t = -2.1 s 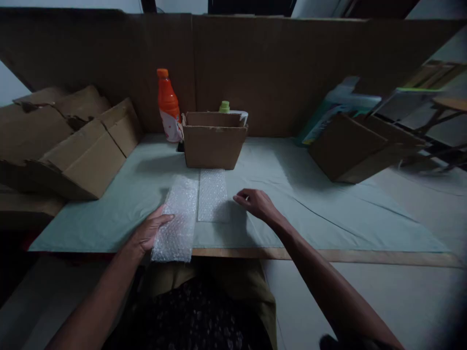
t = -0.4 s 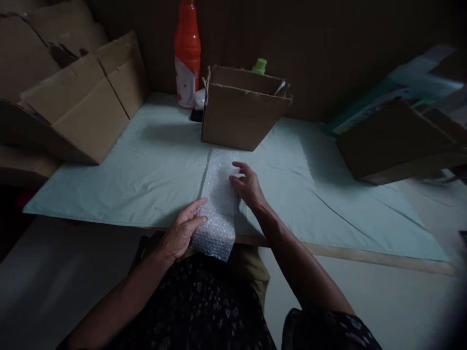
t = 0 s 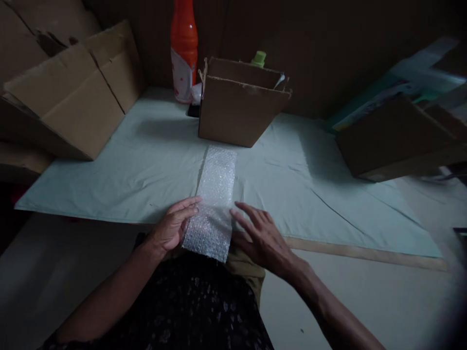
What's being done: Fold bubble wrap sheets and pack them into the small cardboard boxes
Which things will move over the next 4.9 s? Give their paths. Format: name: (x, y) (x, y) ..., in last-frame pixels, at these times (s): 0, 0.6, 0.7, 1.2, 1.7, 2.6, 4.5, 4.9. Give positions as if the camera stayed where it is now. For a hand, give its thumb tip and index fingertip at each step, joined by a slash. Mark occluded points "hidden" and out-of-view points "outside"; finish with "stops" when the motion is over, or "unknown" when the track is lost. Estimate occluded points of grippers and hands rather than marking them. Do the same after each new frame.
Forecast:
small cardboard box with tissue packs: (238, 104) (238, 104) (238, 104) (238, 104) (238, 104) (238, 104) (215, 157) (213, 152)
bubble wrap sheet: (211, 216) (221, 185) (221, 185) (225, 191) (223, 191) (218, 198) hidden (314, 110)
bubble wrap sheet: (217, 182) (222, 174) (221, 173) (226, 181) (225, 184) (218, 196) hidden (307, 129)
left hand: (202, 208)/(204, 199) (205, 216)/(216, 202) (205, 212)/(218, 200) (210, 204)/(218, 200) (209, 211)/(219, 201) (224, 203)/(222, 198) (164, 173)/(183, 172) (170, 169)/(183, 158)
right hand: (238, 231)/(227, 209) (228, 195)/(235, 172) (230, 200)/(234, 180) (232, 211)/(225, 204) (226, 210)/(219, 202) (229, 209)/(230, 193) unknown

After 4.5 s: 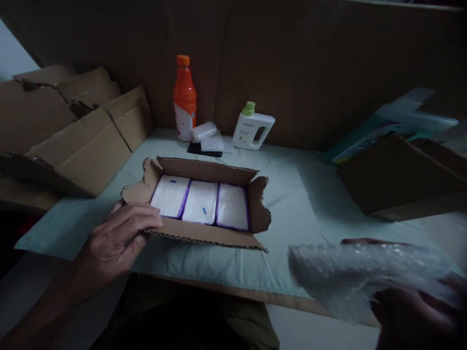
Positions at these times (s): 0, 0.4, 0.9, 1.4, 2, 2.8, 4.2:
small cardboard box with tissue packs: (201, 204) (195, 202) (198, 206) (207, 188) (212, 199) stops
bubble wrap sheet: hidden (285, 198) (310, 178) (273, 212) (285, 231) stops
bubble wrap sheet: hidden (269, 200) (308, 182) (280, 215) (279, 211) (408, 168) (216, 185)
left hand: (146, 224)/(163, 225) (150, 222)/(162, 213) (164, 216)/(172, 199) (191, 170)/(189, 175) (193, 213)/(209, 186) (267, 183)/(261, 181) (177, 172)/(177, 154)

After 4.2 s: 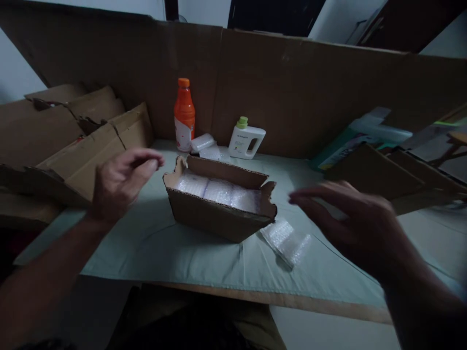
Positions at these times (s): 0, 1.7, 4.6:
small cardboard box with tissue packs: (219, 201) (150, 131) (145, 135)
right hand: (289, 201)/(282, 204) (161, 159)/(166, 154) (294, 187)/(293, 173)

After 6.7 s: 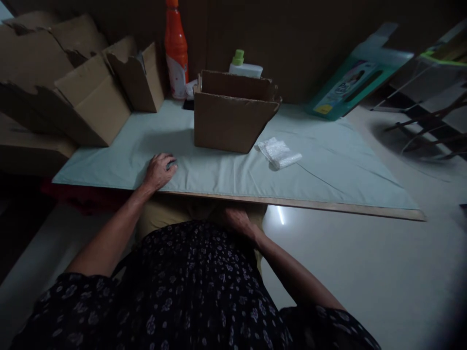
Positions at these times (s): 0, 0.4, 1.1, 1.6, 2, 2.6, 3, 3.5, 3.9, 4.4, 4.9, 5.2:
small cardboard box with red packets: (233, 113) (233, 113) (232, 122) (231, 118) (233, 117) (229, 91) (235, 77) stops
bubble wrap sheet: (278, 154) (278, 154) (278, 154) (278, 154) (275, 161) (280, 149) (270, 162) (258, 162) (249, 160) (249, 160) (247, 165) (244, 182)
left hand: (175, 166)/(177, 162) (176, 167)/(178, 163) (211, 140)/(201, 123) (211, 134)/(204, 121) (204, 160)/(202, 153) (208, 126)/(197, 107) (205, 153)/(204, 146) (216, 171)/(219, 167) (195, 128)/(185, 112) (205, 136)/(196, 122) (227, 175)/(224, 163) (228, 185)/(238, 185)
right hand: (221, 215)/(222, 216) (219, 218)/(215, 221) (262, 147)/(266, 133) (268, 138)/(269, 126) (286, 161)/(289, 161) (247, 132)/(247, 121) (284, 167)/(283, 164) (271, 161)/(269, 164) (249, 141)/(253, 135) (254, 145)/(253, 140) (255, 169)/(251, 165) (260, 160)/(261, 160)

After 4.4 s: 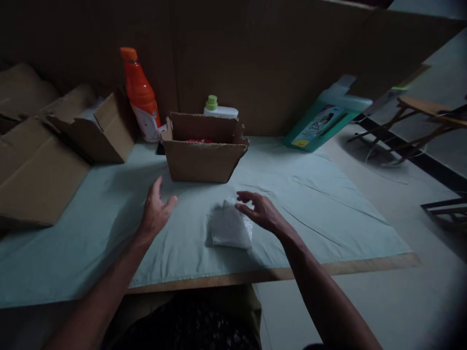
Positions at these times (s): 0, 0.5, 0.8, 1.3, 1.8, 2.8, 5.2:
bubble wrap sheet: (231, 227) (229, 237) (228, 253) (202, 222) (198, 220) (198, 233) (224, 137)
left hand: (176, 196)/(165, 177) (206, 257)/(202, 229) (207, 279)/(220, 280) (192, 239)/(193, 216) (189, 247)/(192, 228) (188, 239)/(192, 228) (172, 157)/(164, 131)
right hand: (234, 202)/(233, 191) (239, 252)/(234, 240) (243, 215)/(244, 213) (224, 231)/(221, 217) (210, 244)/(202, 242) (212, 250)/(207, 239) unknown

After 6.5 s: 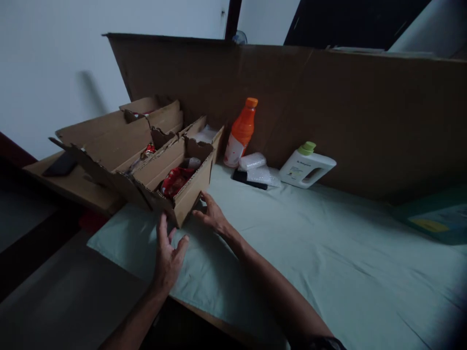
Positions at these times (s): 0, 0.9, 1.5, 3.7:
left hand: (184, 233)/(163, 214) (192, 247)/(190, 234) (192, 248)/(190, 234) (239, 218)/(237, 213)
right hand: (191, 214)/(197, 192) (193, 294)/(189, 271) (280, 239)/(284, 222) (210, 166)/(203, 167)

